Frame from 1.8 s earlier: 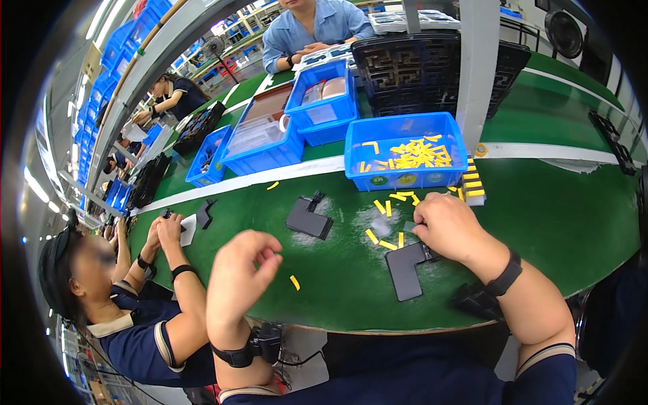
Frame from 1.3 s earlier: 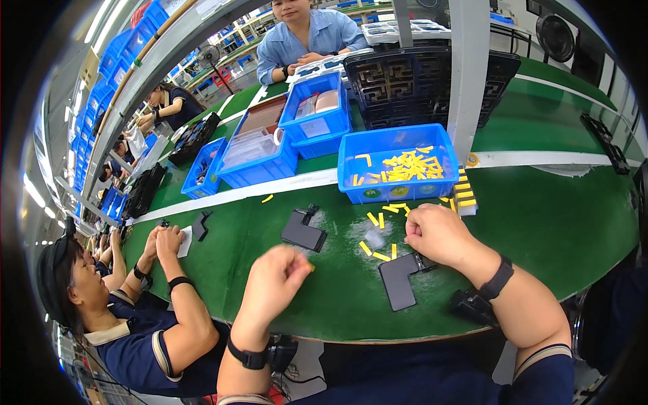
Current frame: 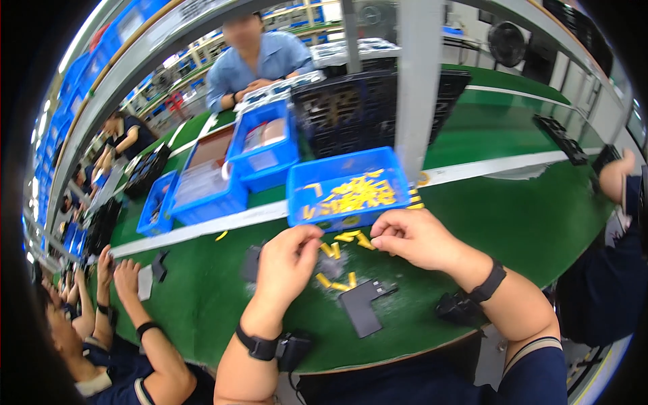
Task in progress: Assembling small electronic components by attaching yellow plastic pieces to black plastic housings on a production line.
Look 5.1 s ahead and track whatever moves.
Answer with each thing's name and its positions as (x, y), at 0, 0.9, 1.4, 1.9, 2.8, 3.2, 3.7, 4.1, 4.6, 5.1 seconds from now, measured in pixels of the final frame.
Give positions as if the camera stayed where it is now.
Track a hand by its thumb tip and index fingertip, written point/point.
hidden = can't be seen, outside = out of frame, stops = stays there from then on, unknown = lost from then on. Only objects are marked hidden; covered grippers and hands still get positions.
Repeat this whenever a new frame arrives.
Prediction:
black L-shaped plastic housing: hidden (591, 180) (588, 183) (543, 205) (370, 296) (364, 301) stops
sheet of yellow and black adhesive strips: (415, 197) (415, 197) (415, 197) (415, 197) (415, 197) (412, 213) (412, 209) (373, 224) (380, 235) (394, 219)
right hand: (378, 241)/(381, 237) (585, 186)/(586, 187) (592, 187)/(591, 192) (546, 218)/(541, 206) (423, 187)/(418, 191) (413, 219)/(426, 214) (418, 206)/(426, 205) (370, 235)/(375, 240) (366, 254)/(367, 250) (372, 235)/(367, 224)

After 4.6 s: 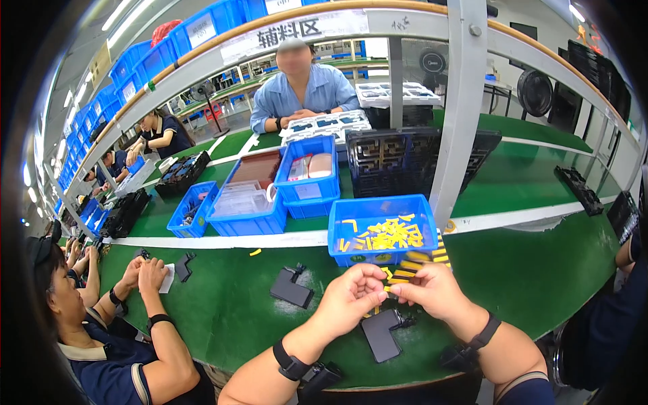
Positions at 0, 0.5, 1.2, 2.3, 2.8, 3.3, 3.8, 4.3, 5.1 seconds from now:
black L-shaped plastic housing: (380, 331) (380, 331) (388, 316) (389, 314) (392, 316) (389, 311) (384, 301) (390, 301) (387, 296)
sheet of yellow and black adhesive strips: (408, 271) (423, 258) (411, 285) (412, 289) (409, 295) (421, 287) (410, 299) (412, 284) (409, 284)
left hand: (382, 295)/(380, 277) (351, 293)/(353, 278) (383, 301)/(382, 289) (385, 300)/(385, 285) (386, 306)/(383, 285) (381, 305)/(382, 284) (386, 304)/(382, 278) (383, 296)/(383, 274) (379, 293)/(375, 271)
right hand: (394, 287)/(395, 283) (403, 270)/(399, 260) (397, 286)/(396, 277) (397, 289)/(396, 278) (397, 294)/(402, 279) (413, 284)/(412, 275) (396, 304)/(398, 294) (401, 290)/(405, 276) (401, 281)/(403, 272)

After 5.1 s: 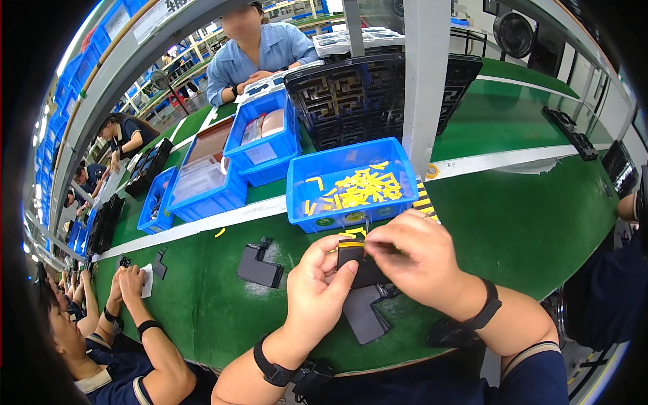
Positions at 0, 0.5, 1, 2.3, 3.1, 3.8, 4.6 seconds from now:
black L-shaped plastic housing: (362, 267) (360, 268) (367, 274) (298, 257) (258, 267) stops
black L-shaped plastic housing: (364, 313) (364, 313) (364, 313) (364, 313) (364, 313) (375, 301) (371, 288)
sheet of yellow and black adhesive strips: (388, 250) (404, 208) (387, 194) (395, 197) (374, 243) (385, 244) (385, 262)
left hand: (354, 264)/(346, 238) (351, 262)/(346, 239) (356, 270)/(353, 246) (282, 246)/(286, 223) (349, 267)/(342, 235) (375, 327)/(369, 264) (359, 273)/(357, 258)
right hand: (377, 248)/(377, 237) (407, 201)/(403, 183) (386, 243)/(377, 197) (390, 225)/(382, 207) (369, 253)/(374, 188) (374, 245)/(370, 228) (375, 260)/(372, 247)

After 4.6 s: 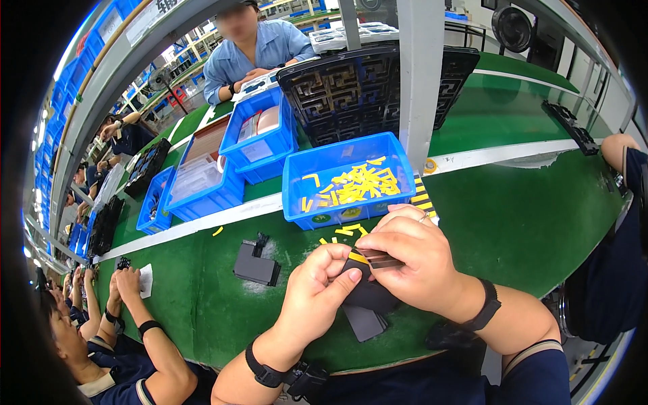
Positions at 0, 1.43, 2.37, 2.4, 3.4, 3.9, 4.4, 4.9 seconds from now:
black L-shaped plastic housing: (367, 287) (355, 275) (358, 279) (357, 279) (358, 275) stops
sheet of yellow and black adhesive strips: (382, 259) (371, 265) (379, 246) (379, 248) (381, 247) (389, 210) (388, 202) (388, 201)
left hand: (356, 270)/(354, 256) (352, 270)/(342, 237) (347, 265)/(349, 241) (347, 265)/(349, 241) (355, 268)/(348, 243) (343, 258)/(345, 238) stops
right hand: (372, 258)/(369, 244) (366, 264)/(366, 258) (378, 255)/(373, 246) (380, 253)/(375, 243) (372, 256)/(377, 249) (390, 227)/(388, 171) (380, 227)/(379, 219) (376, 230)/(371, 219)

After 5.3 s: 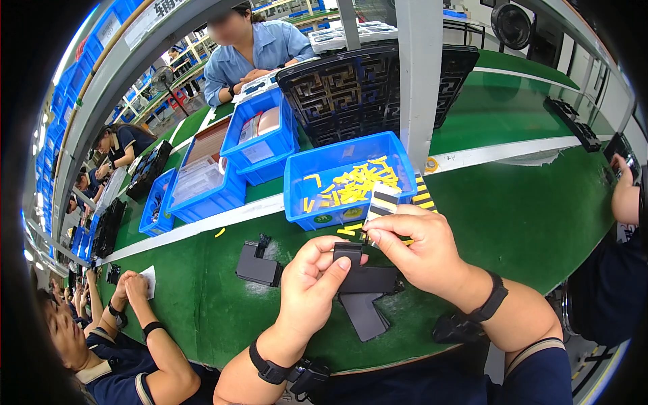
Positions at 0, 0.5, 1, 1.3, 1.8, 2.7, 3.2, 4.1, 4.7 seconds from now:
black L-shaped plastic housing: (359, 274) (265, 261) (258, 263) stops
black L-shaped plastic housing: (363, 314) (363, 314) (363, 314) (363, 314) (363, 314) (368, 286) (364, 280) (359, 276) (360, 272)
sheet of yellow and black adhesive strips: (382, 207) (379, 213) (372, 244) (366, 244) (380, 226) (374, 251) (365, 245) (369, 272) (373, 242)
left hand: (346, 261)/(348, 241) (258, 241)/(261, 227) (344, 261)/(340, 240) (343, 259)/(341, 244) (347, 281)/(339, 248) (360, 272)/(356, 255) (353, 270)/(347, 247) (353, 278)/(346, 244) (349, 268)/(344, 240)
right hand: (375, 233)/(370, 226) (383, 228)/(380, 183) (360, 254)/(360, 243) (358, 250)/(358, 237) (371, 235)/(366, 221) (369, 255)/(368, 246) (374, 254)/(376, 246) (369, 274)/(368, 268) (372, 252)/(375, 237)

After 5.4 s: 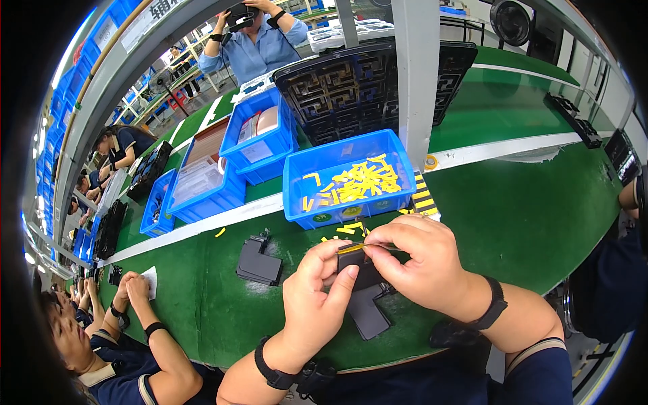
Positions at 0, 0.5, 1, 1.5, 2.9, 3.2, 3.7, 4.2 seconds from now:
black L-shaped plastic housing: (361, 269) (357, 263) (359, 266) (357, 266) (357, 267) (358, 269) (345, 267) (251, 254)
sheet of yellow and black adhesive strips: (380, 246) (381, 234) (383, 223) (385, 212) (385, 207) (381, 210) (373, 231) (359, 249)
left hand: (354, 268)/(344, 242) (349, 258)/(343, 235) (347, 263)/(343, 241) (345, 262)/(342, 240) (346, 261)/(343, 240) (347, 261)/(345, 238) (326, 253)/(329, 233) (319, 249)/(312, 226)
right hand: (375, 249)/(379, 241) (400, 187)/(396, 160) (386, 226)/(364, 184) (386, 225)/(362, 193) (376, 225)/(369, 214) (373, 230)/(365, 221) (375, 231)/(366, 215) (365, 248)/(359, 235)

